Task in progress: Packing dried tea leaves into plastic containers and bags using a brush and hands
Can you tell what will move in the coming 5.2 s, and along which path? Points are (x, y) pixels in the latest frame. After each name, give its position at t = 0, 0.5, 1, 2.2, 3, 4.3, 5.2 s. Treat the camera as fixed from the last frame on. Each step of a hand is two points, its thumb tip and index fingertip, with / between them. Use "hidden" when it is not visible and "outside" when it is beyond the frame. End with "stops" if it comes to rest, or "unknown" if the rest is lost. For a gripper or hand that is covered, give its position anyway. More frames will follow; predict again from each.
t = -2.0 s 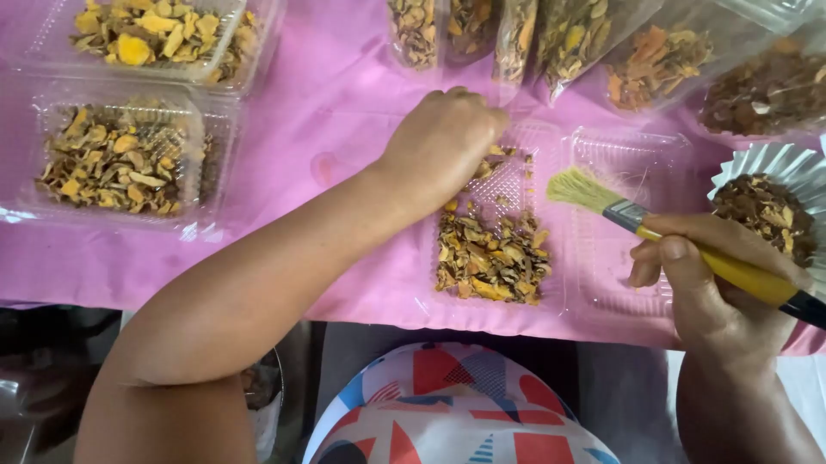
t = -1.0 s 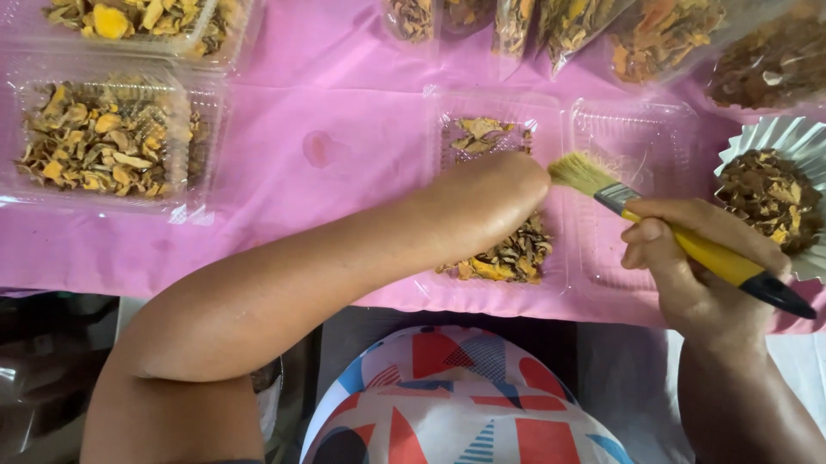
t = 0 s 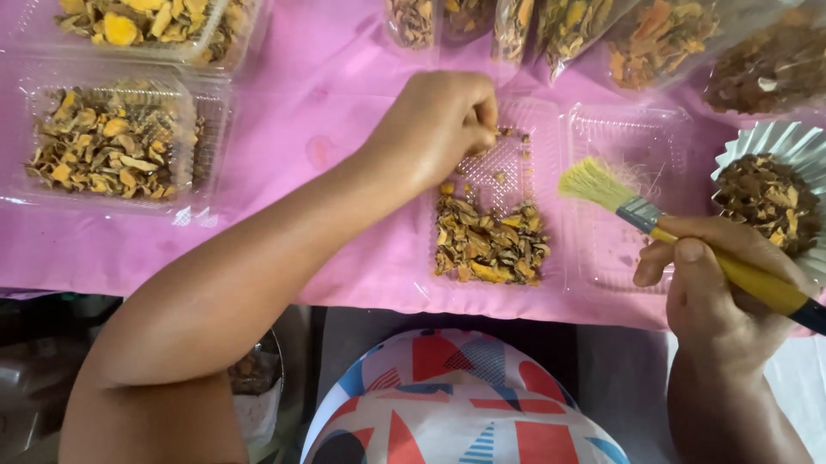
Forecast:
yellow-handled paintbrush: (684, 241) (698, 246) (678, 250) (646, 281) (682, 249) (674, 249) (659, 261)
left hand: (488, 130)/(488, 143) (481, 171)/(471, 200) (488, 224)/(498, 239) (515, 209)/(543, 182) (483, 106)/(507, 105) (490, 226)/(478, 217) (527, 197)/(545, 170)
right hand: (687, 242)/(669, 224) (703, 248)/(684, 227) (680, 252)/(660, 231) (643, 287)/(622, 261) (684, 249)/(672, 238) (679, 248)/(662, 233) (660, 272)/(642, 240)

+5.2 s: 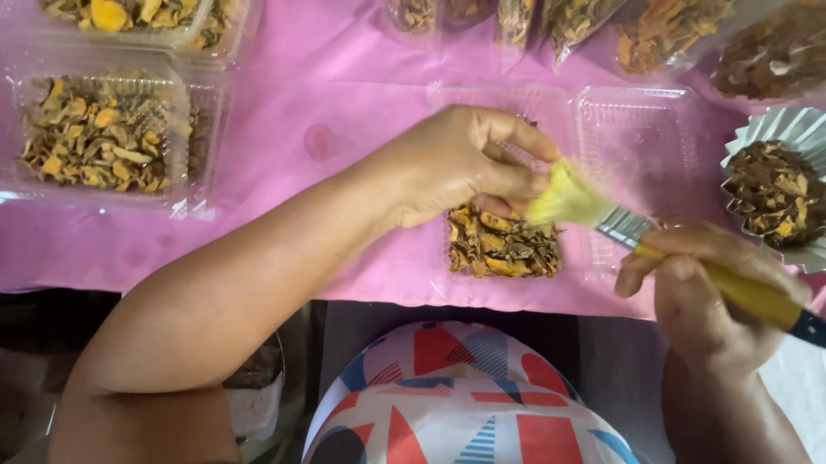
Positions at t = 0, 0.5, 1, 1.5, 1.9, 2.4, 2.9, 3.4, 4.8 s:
yellow-handled paintbrush: (671, 254) (703, 241) (694, 245) (697, 243) (652, 265) (699, 222) (707, 232) (697, 234) (694, 250)
small orange dried slice: hidden hidden hidden hidden (544, 184) (524, 135) (514, 141) (502, 148) (502, 148)
left hand: (535, 189)/(553, 161) (483, 129)/(496, 161) (475, 197)/(485, 219) (500, 201)/(496, 180) (522, 199)/(540, 192) (522, 142)/(525, 154) (519, 113)/(523, 156) (514, 253)/(507, 248) (485, 239)/(479, 218)
right hand: (673, 265)/(654, 233) (717, 241)/(692, 225) (705, 245)/(682, 227) (712, 241)/(690, 228) (657, 275)/(639, 248) (704, 222)/(686, 205) (704, 228)/(692, 212) (696, 230)/(681, 212) (696, 249)/(679, 228)

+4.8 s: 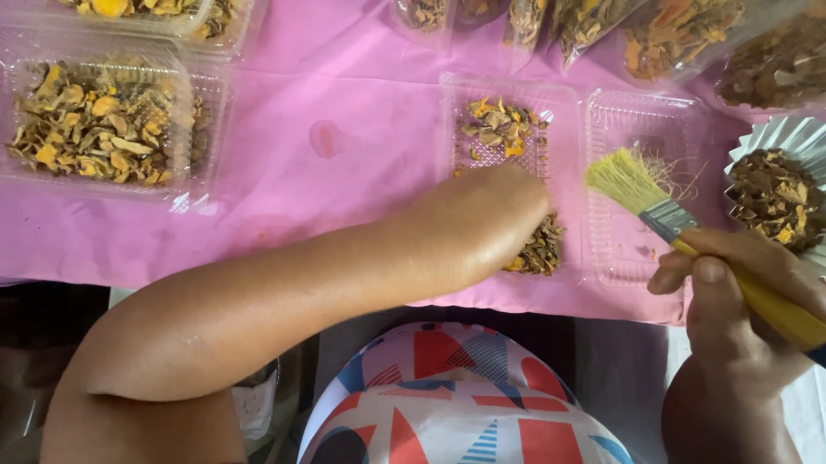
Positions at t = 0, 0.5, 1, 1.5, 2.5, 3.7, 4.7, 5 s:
yellow-handled paintbrush: (703, 255) (688, 268) (680, 255) (702, 249) (706, 246) (707, 253) (710, 254) (703, 268)
left hand: (496, 239)/(491, 218) (539, 203)/(552, 207) (537, 192)/(558, 187) (501, 99)/(517, 116) (503, 217)/(503, 201) (502, 81)/(526, 90) (520, 238)/(503, 231) (470, 202)/(507, 222)
right hand: (705, 254)/(688, 232) (679, 267)/(695, 288) (684, 263)/(664, 238) (719, 260)/(697, 239) (729, 264)/(708, 233) (720, 268)/(703, 237) (730, 266)/(710, 241) (717, 280)/(695, 251)

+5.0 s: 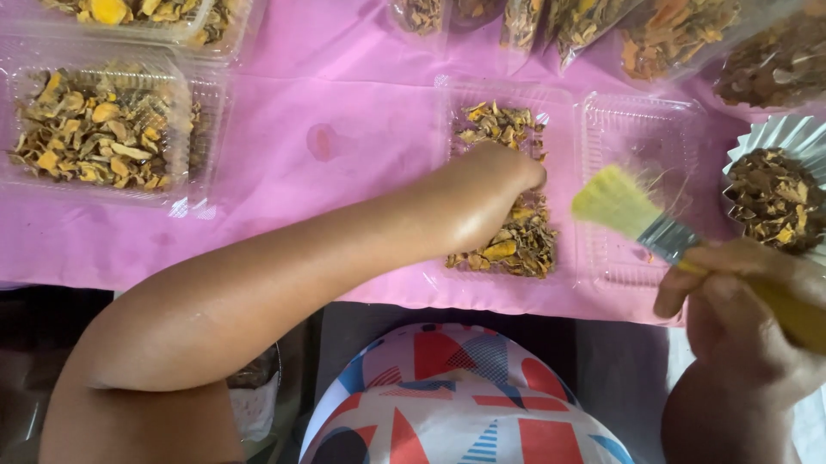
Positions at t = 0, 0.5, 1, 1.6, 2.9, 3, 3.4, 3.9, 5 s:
yellow-handled paintbrush: (703, 267) (673, 280) (643, 278) (650, 264) (703, 271) (699, 264) (703, 265) (697, 265) (662, 282)
left hand: (468, 203)/(506, 222) (508, 221)/(546, 178) (507, 209)/(551, 153) (533, 188)/(558, 143) (499, 146)/(509, 134) (511, 201)/(508, 206) (510, 265)/(508, 279) (510, 235)/(514, 206) (530, 204)/(542, 194)
right hand: (717, 280)/(694, 250) (686, 301)/(672, 264) (632, 283)/(609, 264) (761, 311)/(615, 260) (710, 283)/(689, 252) (711, 281)/(689, 249) (707, 269)/(686, 241) (706, 287)/(688, 253) (638, 286)/(619, 265)

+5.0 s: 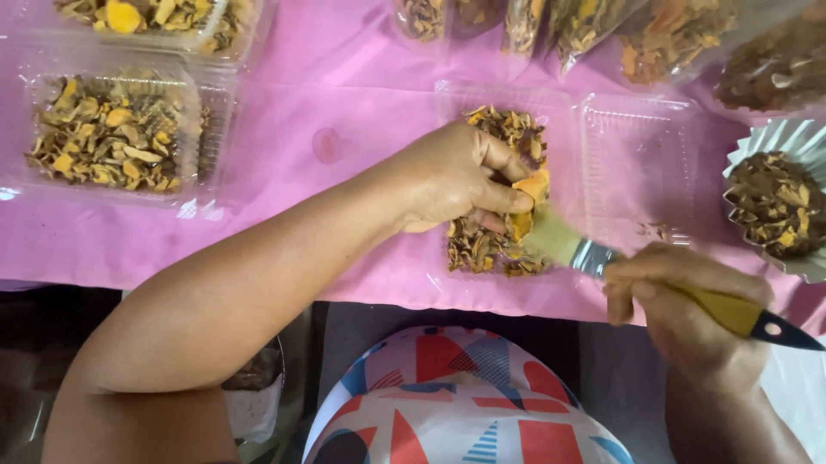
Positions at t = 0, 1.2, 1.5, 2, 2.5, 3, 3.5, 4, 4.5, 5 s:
yellow-handled paintbrush: (658, 285) (660, 269) (670, 265) (679, 233) (681, 215) (670, 230) (688, 219) (680, 227) (682, 228) (687, 229)
large pale orange dried slice: (532, 188) (508, 131) (502, 117) stops
left hand: (528, 207)/(539, 198) (484, 125)/(493, 140) (507, 185)/(486, 225) (457, 266)/(469, 271) (442, 271)/(458, 271) (505, 176)/(515, 169) (475, 132)/(494, 150) (514, 252)/(522, 261) (520, 272)/(532, 276) (521, 275)/(534, 256)
right hand: (635, 289)/(616, 268) (629, 261)/(612, 251) (643, 256)/(624, 245) (654, 224)/(636, 217) (665, 206)/(646, 203) (663, 238)/(630, 238) (689, 231)/(666, 203) (678, 232)/(662, 212) (672, 229)/(656, 211) (679, 224)/(657, 212)

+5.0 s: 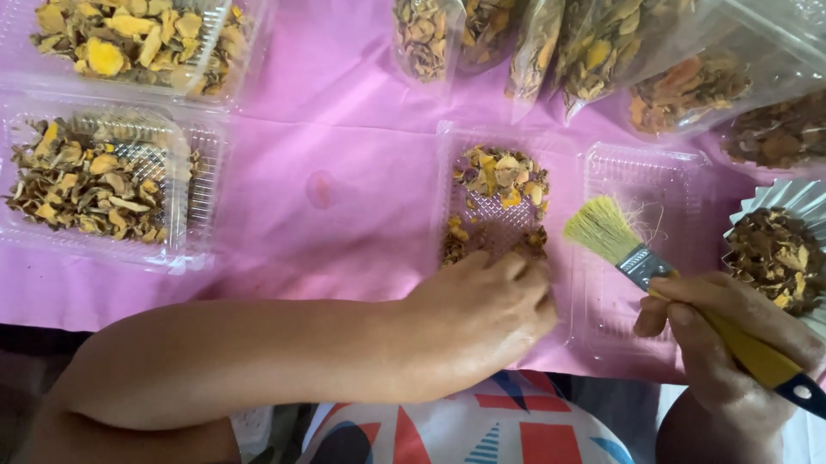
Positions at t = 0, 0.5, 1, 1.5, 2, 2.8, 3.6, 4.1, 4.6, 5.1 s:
yellow-handled paintbrush: (688, 303) (685, 308) (687, 311) (686, 312) (636, 348) (684, 304) (661, 293) (656, 291) (681, 301) (672, 310)
left hand: (519, 328)/(532, 309) (440, 318)/(467, 329) (452, 327)/(474, 316) (527, 262)/(495, 306) (507, 264)/(522, 224) (504, 169)/(502, 201) (506, 298)/(517, 280) (505, 313)/(529, 318) (503, 276)/(522, 292) (511, 233)/(523, 217)
right hand: (680, 296)/(658, 280) (666, 298)/(654, 280) (674, 306)/(656, 289) (674, 310)/(661, 285) (646, 378)/(607, 345) (668, 301)/(652, 280) (642, 287)/(629, 272) (639, 282)/(623, 270) (665, 289)/(653, 276) (665, 328)/(644, 294)

